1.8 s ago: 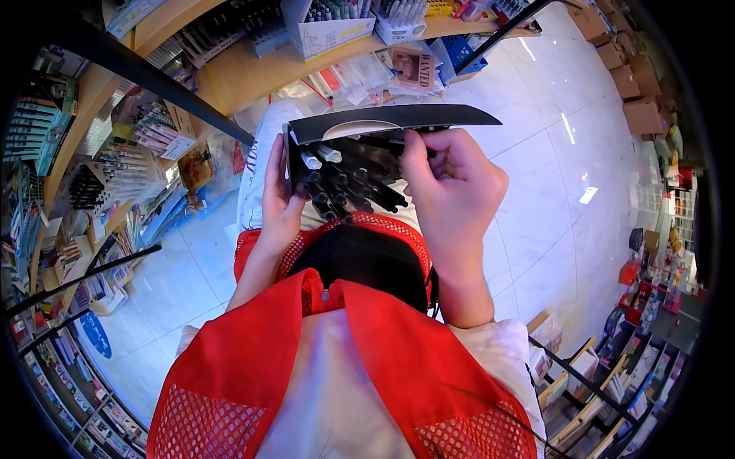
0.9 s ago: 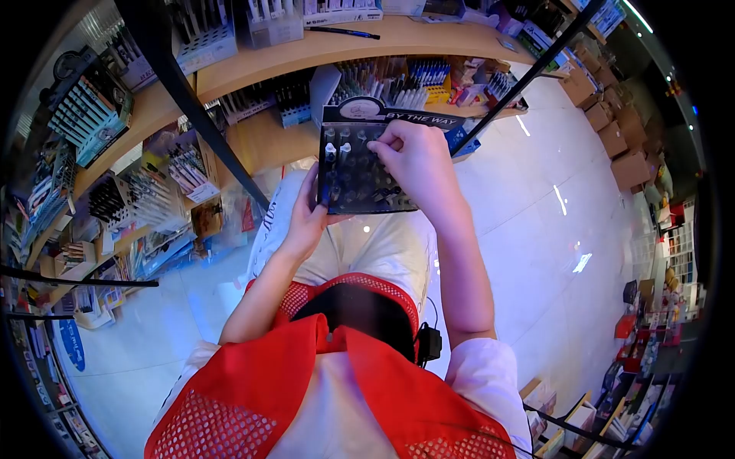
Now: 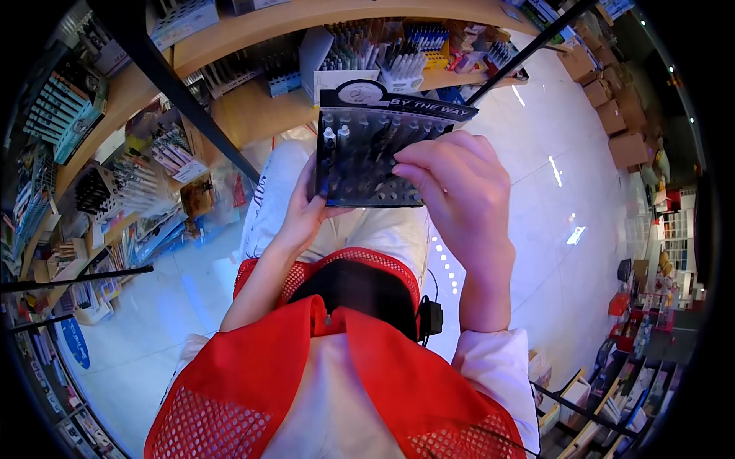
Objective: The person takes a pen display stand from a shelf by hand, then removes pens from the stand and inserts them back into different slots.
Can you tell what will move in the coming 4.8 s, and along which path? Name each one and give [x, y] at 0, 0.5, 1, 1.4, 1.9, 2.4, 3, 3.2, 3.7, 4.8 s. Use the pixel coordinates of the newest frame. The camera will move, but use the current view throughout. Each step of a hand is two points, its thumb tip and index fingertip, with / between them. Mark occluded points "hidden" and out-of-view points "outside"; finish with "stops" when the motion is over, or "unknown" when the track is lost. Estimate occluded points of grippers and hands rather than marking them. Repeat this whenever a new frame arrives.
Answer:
black pen display stand: [373, 149] [374, 153] [374, 150] [381, 162] [375, 165] [377, 162] [381, 165] [379, 162] [376, 159] [358, 136]
white pen: [343, 134] [343, 140] [343, 139] [356, 149] [355, 150] [353, 152] [356, 156] [354, 155] [354, 157] [317, 122]
white pen: [328, 137] [328, 143] [328, 141] [340, 150] [339, 152] [338, 154] [340, 156] [338, 156] [337, 160] [302, 120]
translucent grey pen: hidden hidden hidden hidden hidden hidden [432, 146] [430, 143] [433, 140] [416, 172]
left hand: [328, 194]/[322, 153] [330, 192]/[322, 150] [330, 195]/[322, 152] [332, 197]/[324, 156] [331, 202]/[323, 156] [322, 198]/[311, 155] [327, 201]/[317, 157] [328, 199]/[317, 154] [332, 195]/[320, 157] [305, 180]/[303, 156]
right hand: [401, 172]/[412, 162] [393, 166]/[403, 163] [391, 172]/[391, 160] [386, 172]/[382, 164] [377, 155]/[378, 141] [440, 150]/[446, 143] [435, 153]/[443, 143] [440, 148]/[447, 141] [442, 144]/[447, 141] [426, 177]/[428, 166]

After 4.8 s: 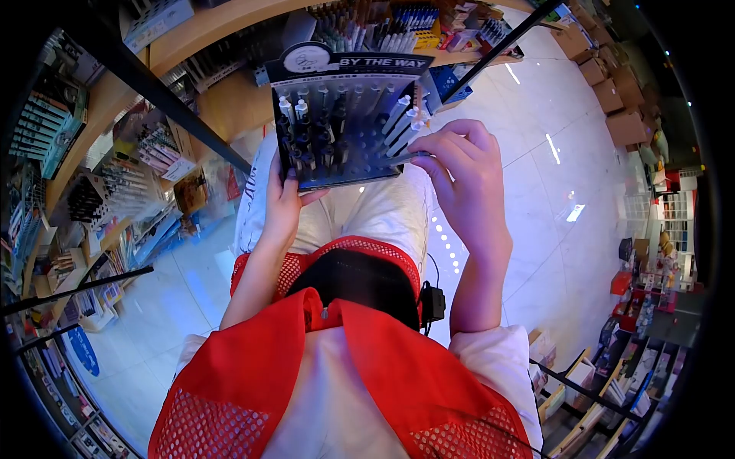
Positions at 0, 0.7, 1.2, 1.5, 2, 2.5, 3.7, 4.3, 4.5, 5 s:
black pen display stand: [347, 120] [351, 121] [352, 140] [355, 145] [360, 139] [354, 145] [351, 131] [352, 123] [352, 121] [351, 128]
white pen: [302, 109] [304, 112] [324, 132] [336, 139] [443, 115] [455, 121] [413, 126] [407, 120] [407, 119] [412, 127]
white pen: [286, 108] [286, 111] [299, 119] [307, 124] [319, 132] [284, 147] [285, 134] [284, 118] [283, 117] [292, 129]
translucent grey pen: [408, 157] [395, 155] hidden hidden hidden [408, 194] hidden hidden hidden hidden
left hand: [293, 170]/[290, 145] [296, 171]/[295, 146] [308, 183]/[291, 144] [310, 186]/[291, 146] [306, 182]/[296, 150] [300, 181]/[302, 160] [299, 174]/[298, 149] [295, 169]/[300, 147] [297, 171]/[303, 148] [298, 177]/[293, 144]
right hand: [419, 162]/[421, 149] [405, 158]/[406, 143] [350, 134]/[349, 124] [360, 140]/[356, 134] [498, 106]/[495, 92] [463, 117]/[469, 115] [438, 106]/[444, 106] [425, 88]/[432, 82] [437, 83]/[446, 82] [427, 95]/[436, 100]

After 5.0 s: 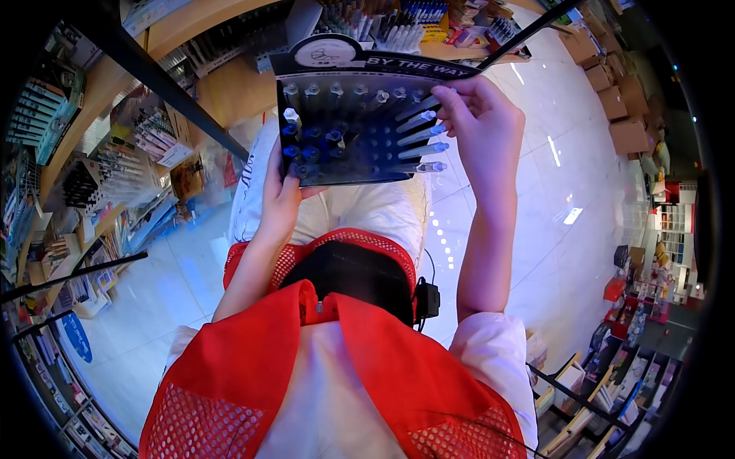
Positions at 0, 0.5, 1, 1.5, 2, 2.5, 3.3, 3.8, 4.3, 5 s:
white pen: [417, 120] [415, 123] [422, 126] [415, 123] [414, 125] [415, 118] [403, 97] [408, 113] [410, 125] [415, 128]
white pen: [292, 117] [296, 119] [295, 117] [295, 121] [308, 132] [303, 108] [289, 97] [301, 100] [309, 112] [307, 117]
translucent grey pen: hidden hidden hidden hidden hidden [387, 106] [388, 103] [396, 111] [401, 111] [412, 111]
left hand: [296, 167]/[292, 133] [290, 162]/[293, 141] [299, 172]/[296, 135] [302, 168]/[293, 133] [299, 173]/[286, 137] [303, 167]/[300, 140] [299, 170]/[309, 146] [302, 171]/[307, 146] [305, 169]/[299, 141] [305, 168]/[298, 130]
right hand: [435, 89]/[445, 94] [430, 101]/[434, 93] [431, 103]/[432, 96] [431, 114]/[443, 114] [436, 115]/[443, 117] [432, 119]/[441, 119] [403, 134]/[413, 121] [412, 146]/[420, 136] [425, 109]/[429, 102] [422, 107]/[431, 99]

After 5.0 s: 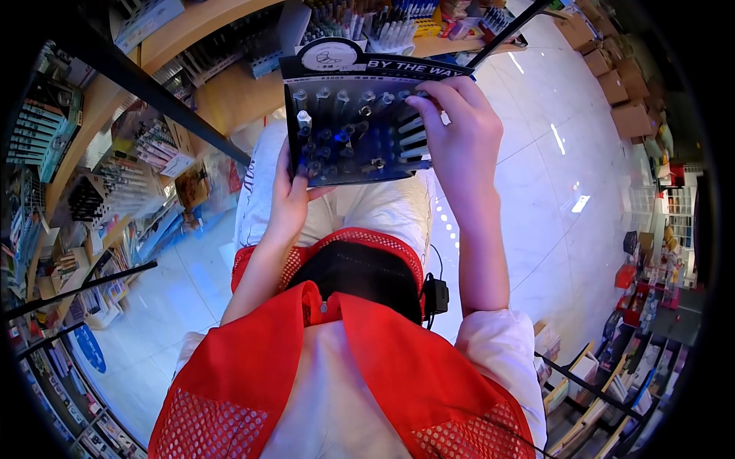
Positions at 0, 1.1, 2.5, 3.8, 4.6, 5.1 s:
white pen: [411, 124] hidden hidden [394, 113] [394, 112] hidden
white pen: [303, 119] hidden [286, 121] [284, 132] [281, 125] [292, 116]
translucent grey pen: [404, 107] [384, 139] hidden hidden hidden hidden
translucent grey pen: [384, 103] hidden [382, 95] [398, 126] [385, 132] hidden
right hand: [414, 102]/[423, 94] [392, 138]/[410, 133] [387, 103]/[392, 91] [400, 120]/[422, 116] [389, 133]/[406, 130] [392, 112]/[397, 106]

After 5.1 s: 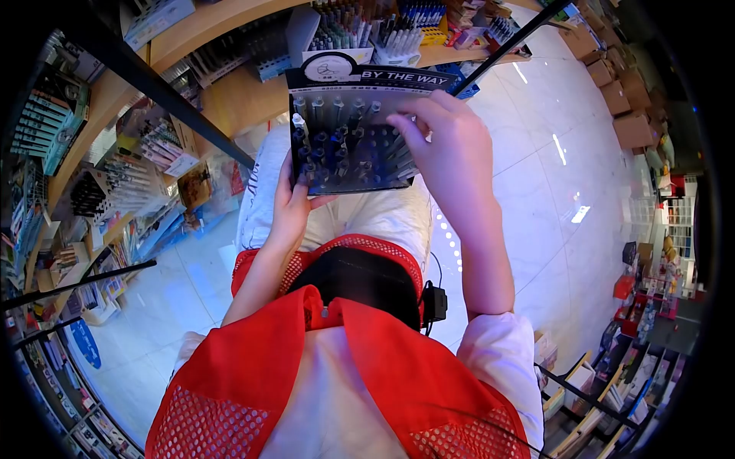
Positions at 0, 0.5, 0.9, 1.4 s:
black pen display stand: [356, 129] [368, 146] [357, 134] [358, 143]
white pen: [299, 122] [331, 108] [384, 89] [438, 138]
left hand: [307, 176]/[300, 146] [318, 187]/[305, 147] [309, 177]/[299, 150] [301, 174]/[302, 157]
right hand: [399, 122]/[404, 116] [331, 146]/[342, 144] [395, 86]/[398, 77] [449, 140]/[458, 127]

